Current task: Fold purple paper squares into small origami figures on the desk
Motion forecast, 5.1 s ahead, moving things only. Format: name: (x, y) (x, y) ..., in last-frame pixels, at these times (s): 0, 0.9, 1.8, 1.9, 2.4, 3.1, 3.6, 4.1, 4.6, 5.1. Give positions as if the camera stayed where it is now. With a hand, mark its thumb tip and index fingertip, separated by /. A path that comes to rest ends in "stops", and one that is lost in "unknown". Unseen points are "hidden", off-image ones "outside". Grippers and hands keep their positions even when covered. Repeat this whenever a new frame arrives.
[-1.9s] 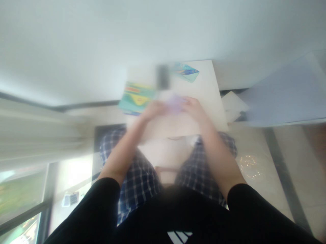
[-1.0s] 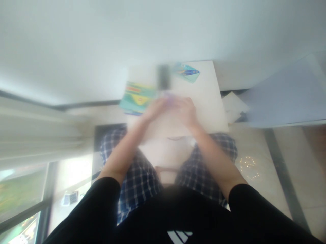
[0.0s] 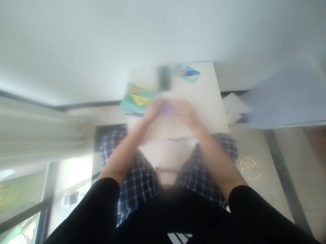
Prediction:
purple origami paper: (168, 108) (168, 109) (169, 110) (169, 110) (169, 111) (170, 112) (173, 105) stops
left hand: (164, 102)/(168, 103) (169, 102)/(169, 105) (168, 103)/(170, 106) (168, 103)/(170, 106) (170, 102)/(172, 108) (170, 101)/(171, 105) (172, 106)/(170, 104) (167, 104)/(165, 102) (170, 108)/(168, 107) (169, 105)/(171, 103)
right hand: (173, 110)/(169, 111) (173, 108)/(175, 112) (172, 108)/(175, 112) (173, 108)/(175, 112) (173, 109)/(173, 114) (172, 108)/(172, 114) (179, 99)/(174, 102) (174, 105)/(173, 102) (174, 105)/(173, 104) (175, 103)/(172, 104)

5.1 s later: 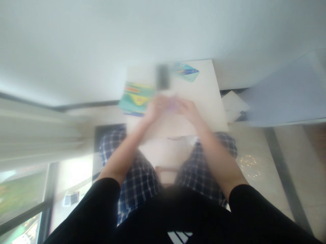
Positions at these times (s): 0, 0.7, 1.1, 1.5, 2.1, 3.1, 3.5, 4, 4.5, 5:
purple origami paper: (173, 104) (175, 112) (174, 113) (173, 114) (172, 114) (172, 114) (172, 113) (174, 113) stops
left hand: (169, 104)/(170, 102) (173, 110)/(173, 111) (175, 111)/(174, 112) (174, 109)/(177, 110) (174, 111)/(174, 113) (174, 108)/(174, 113) (175, 109)/(176, 111) (178, 117)/(175, 110) (176, 114)/(174, 109) (177, 112)/(178, 112)

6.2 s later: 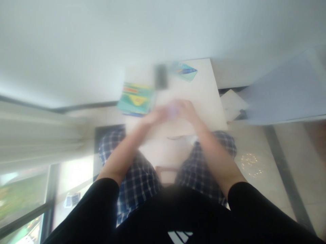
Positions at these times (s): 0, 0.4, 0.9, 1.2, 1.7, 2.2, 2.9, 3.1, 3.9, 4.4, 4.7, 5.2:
purple origami paper: (173, 110) (171, 107) (169, 108) (167, 105) (170, 106) (171, 104) (173, 100) (171, 101) (171, 104) (171, 107) (170, 107) (175, 104)
left hand: (169, 112)/(175, 107) (171, 112)/(175, 106) (169, 105)/(168, 105) (165, 101)/(164, 104) (165, 104)/(164, 103) (167, 105)/(171, 103) (168, 102)/(167, 101) (170, 105)/(168, 100) (170, 107)/(168, 105) (169, 108)/(168, 107) (167, 107)/(167, 107) (165, 109)/(164, 108)
right hand: (173, 101)/(170, 107) (168, 108)/(166, 101) (171, 103)/(167, 105) (171, 106)/(172, 107) (171, 106)/(170, 104) (171, 104)/(173, 101) (174, 100)/(175, 97) (172, 104)/(175, 99) (174, 104)/(174, 104) (173, 106)/(174, 105) (176, 106)/(176, 106) (182, 98)/(181, 99)

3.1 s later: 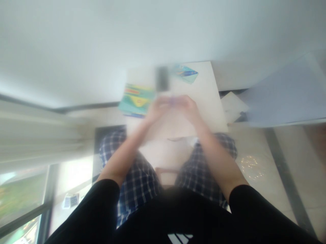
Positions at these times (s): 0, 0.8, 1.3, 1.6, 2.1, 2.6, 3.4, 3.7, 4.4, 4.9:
purple origami paper: (172, 102) (172, 105) (171, 109) (171, 109) (176, 105) (174, 108) (174, 108) (173, 115) (173, 107) (172, 99)
left hand: (171, 106)/(169, 102) (170, 108)/(169, 106) (170, 109)/(169, 108) (168, 108)/(167, 108) (166, 110)/(165, 110) (169, 108)/(169, 105) (170, 109)/(170, 101) (172, 114)/(175, 108) (164, 104)/(163, 96) (158, 98)/(154, 94)
right hand: (173, 105)/(176, 100) (175, 105)/(175, 105) (174, 108)/(175, 107) (177, 108)/(177, 107) (182, 99)/(182, 101) (176, 106)/(174, 106) (176, 105)/(175, 102) (173, 108)/(170, 105) (179, 107)/(177, 99) (185, 97)/(183, 99)

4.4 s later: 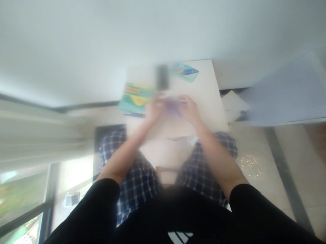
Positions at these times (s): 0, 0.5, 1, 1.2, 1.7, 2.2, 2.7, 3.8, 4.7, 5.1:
purple origami paper: (173, 106) (172, 98) (172, 98) (173, 99) (171, 101) (173, 103) (174, 110) (170, 102) stops
left hand: (164, 103)/(163, 95) (158, 97)/(154, 93) (164, 98)/(160, 93) (166, 101)/(167, 101) (161, 101)/(164, 101) (165, 103)/(166, 102) (167, 100)/(169, 100) unknown
right hand: (179, 106)/(177, 98) (185, 96)/(184, 98) (185, 97)/(185, 97) (186, 98)/(185, 97) (182, 101)/(179, 97) (182, 100)/(179, 99) (179, 102)/(176, 101) (183, 98)/(170, 100) (179, 101)/(179, 103) (181, 102)/(181, 104)

